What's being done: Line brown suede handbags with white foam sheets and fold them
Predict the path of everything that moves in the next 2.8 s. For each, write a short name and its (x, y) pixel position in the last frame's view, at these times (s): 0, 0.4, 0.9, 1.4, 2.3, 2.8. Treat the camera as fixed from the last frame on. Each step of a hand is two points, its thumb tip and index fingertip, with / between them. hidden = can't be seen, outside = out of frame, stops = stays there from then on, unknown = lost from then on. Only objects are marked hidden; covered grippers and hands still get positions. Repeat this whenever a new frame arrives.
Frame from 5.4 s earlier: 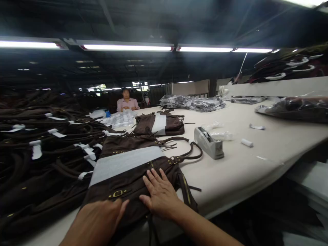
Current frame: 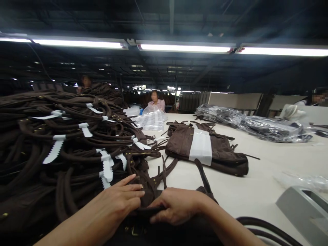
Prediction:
brown suede handbag with white foam band: (164, 229) (154, 207) (157, 217) (159, 224) (158, 222) (158, 234)
right hand: (153, 227)/(149, 225) (166, 204)/(171, 202) (176, 191)/(183, 201) (179, 193)/(188, 193) (163, 178)/(175, 180) (166, 180)/(175, 182)

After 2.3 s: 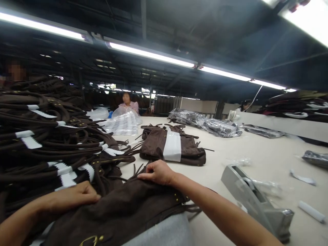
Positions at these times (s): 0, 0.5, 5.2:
brown suede handbag with white foam band: (133, 219) (133, 230) (167, 137)
right hand: (138, 178)/(149, 178) (141, 180)/(150, 180) (195, 133)/(196, 124)

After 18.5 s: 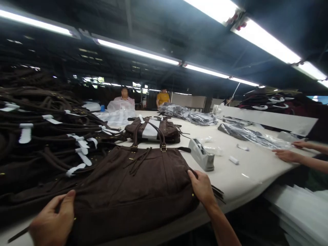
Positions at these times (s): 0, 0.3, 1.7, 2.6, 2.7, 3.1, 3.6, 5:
brown suede handbag with tassels: (136, 191) (138, 191) (146, 182) (134, 189) (139, 184) (129, 182) (136, 184) (137, 199)
right hand: (185, 170)/(185, 178) (180, 183)/(177, 178) (196, 181)/(185, 180) (179, 157)/(180, 158) (182, 161)/(182, 160) (164, 171)/(162, 171) (156, 164)/(158, 164) (190, 176)/(193, 179)

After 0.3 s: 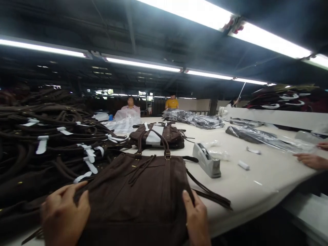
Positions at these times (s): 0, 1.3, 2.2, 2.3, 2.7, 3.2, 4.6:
brown suede handbag with tassels: (138, 198) (145, 189) (133, 196) (138, 192) (131, 189) (135, 191) (137, 208)
right hand: (180, 190)/(178, 185) (199, 189)/(187, 187) (182, 162)/(183, 163) (185, 166)/(185, 166) (166, 177)/(164, 178) (158, 170)/(160, 170) (194, 182)/(197, 186)

